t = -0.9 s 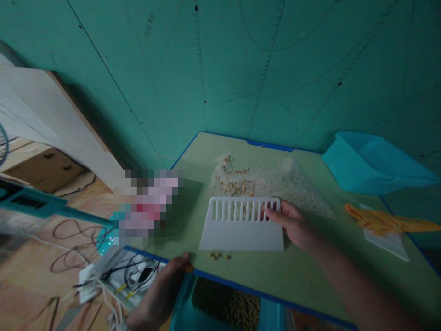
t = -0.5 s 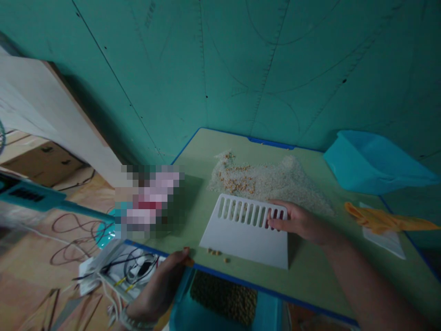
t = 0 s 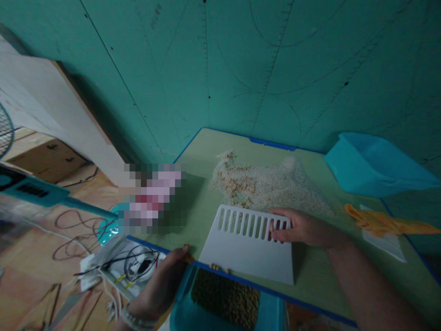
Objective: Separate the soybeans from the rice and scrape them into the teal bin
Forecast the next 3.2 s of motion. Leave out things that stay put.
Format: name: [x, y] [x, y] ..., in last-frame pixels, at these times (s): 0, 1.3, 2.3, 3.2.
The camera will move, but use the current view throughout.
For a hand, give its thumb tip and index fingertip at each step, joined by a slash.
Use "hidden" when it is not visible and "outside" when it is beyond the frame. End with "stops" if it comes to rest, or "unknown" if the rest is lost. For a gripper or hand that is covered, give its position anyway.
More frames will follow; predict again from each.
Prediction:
white slotted plastic scraper: [249, 244] [265, 196] [258, 198] [252, 204]
pile of rice and soybeans: [263, 183] [239, 171] [240, 165] [262, 172]
left hand: [191, 249]/[197, 244] [190, 246]/[192, 238] [189, 246]/[195, 235] [191, 247]/[197, 240]
right hand: [271, 238]/[268, 232] [287, 190]/[291, 185] [279, 187]/[280, 185] [271, 195]/[272, 190]

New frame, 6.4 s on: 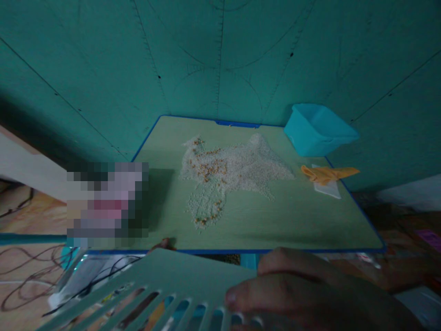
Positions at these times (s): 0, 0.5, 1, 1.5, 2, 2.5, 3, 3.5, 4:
white slotted plastic scraper: hidden [233, 234] [237, 195] [234, 197] [234, 199] [232, 203] [230, 209] stops

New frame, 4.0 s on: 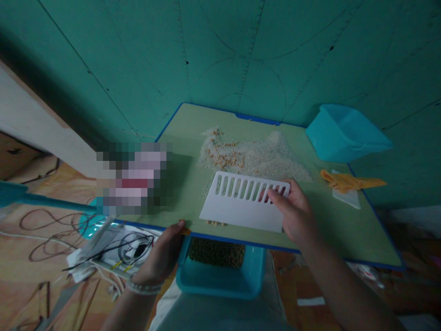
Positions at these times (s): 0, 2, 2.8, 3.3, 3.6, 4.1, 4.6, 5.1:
white slotted plastic scraper: [245, 201] [246, 225] [280, 211] [273, 220] [271, 201] [259, 205] [262, 201] [268, 200]
left hand: [186, 223]/[194, 221] [187, 224]/[189, 215] [186, 223]/[191, 220] [187, 224]/[187, 229] [187, 225]/[189, 221] [187, 225]/[187, 223] [184, 224]/[190, 221] [184, 223]/[190, 221]
right hand: [269, 191]/[276, 190] [269, 231]/[266, 227] [301, 213]/[301, 205] [297, 220]/[292, 211] [292, 209]/[294, 200] [281, 209]/[281, 201] [283, 205]/[286, 196] [287, 203]/[290, 195]

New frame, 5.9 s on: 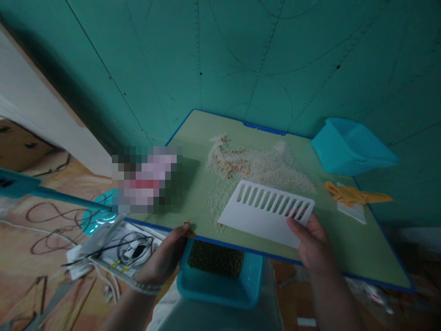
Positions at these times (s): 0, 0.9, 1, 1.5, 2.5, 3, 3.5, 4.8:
white slotted plastic scraper: [266, 212] [258, 217] [258, 217] [257, 218] [255, 220] stops
right hand: [287, 217]/[288, 210] [281, 220]/[281, 213] [282, 221]/[281, 213] [281, 222]/[280, 214] [280, 223]/[278, 215] [279, 223]/[277, 215] [279, 224]/[276, 216] [280, 227]/[277, 220]

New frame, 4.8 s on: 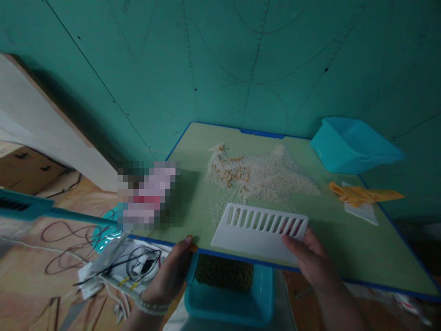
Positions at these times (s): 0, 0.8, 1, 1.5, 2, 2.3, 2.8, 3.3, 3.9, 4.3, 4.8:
white slotted plastic scraper: [258, 233] [287, 204] [279, 209] [277, 206] [271, 210] [270, 212] [265, 219] [263, 223] [260, 228] [259, 232] [258, 232]
left hand: [194, 237]/[198, 233] [192, 237]/[196, 226] [194, 237]/[197, 226] [193, 237]/[199, 227] [193, 236]/[199, 225] [193, 237]/[198, 226] [194, 237]/[198, 224] [194, 236]/[200, 225] [196, 236]/[203, 228] [195, 238]/[200, 234] [196, 238]/[202, 239]
right hand: [284, 235]/[281, 228] [305, 212]/[308, 203] [301, 214]/[303, 206] [297, 213]/[300, 204] [294, 215]/[295, 206] [293, 217]/[292, 209] [289, 222]/[287, 214] [288, 227]/[285, 220] [286, 230]/[282, 222] [284, 232]/[281, 224] [284, 233]/[279, 226]

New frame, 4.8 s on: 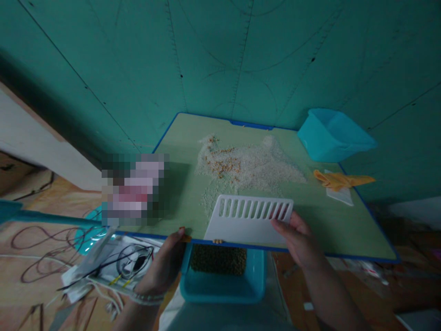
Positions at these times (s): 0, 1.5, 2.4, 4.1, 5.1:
white slotted plastic scraper: [249, 220] [224, 207] [277, 179] [250, 151] [247, 172]
pile of rice and soybeans: [247, 164] [247, 164] [241, 157] [240, 170] [230, 171]
left hand: [188, 230]/[194, 231] [183, 229]/[188, 219] [181, 227]/[184, 229] [180, 228]/[184, 224] [185, 228]/[191, 225]
right hand: [273, 218]/[268, 212] [240, 221]/[236, 217] [293, 183]/[291, 181] [270, 152]/[272, 150] [268, 171]/[267, 167]

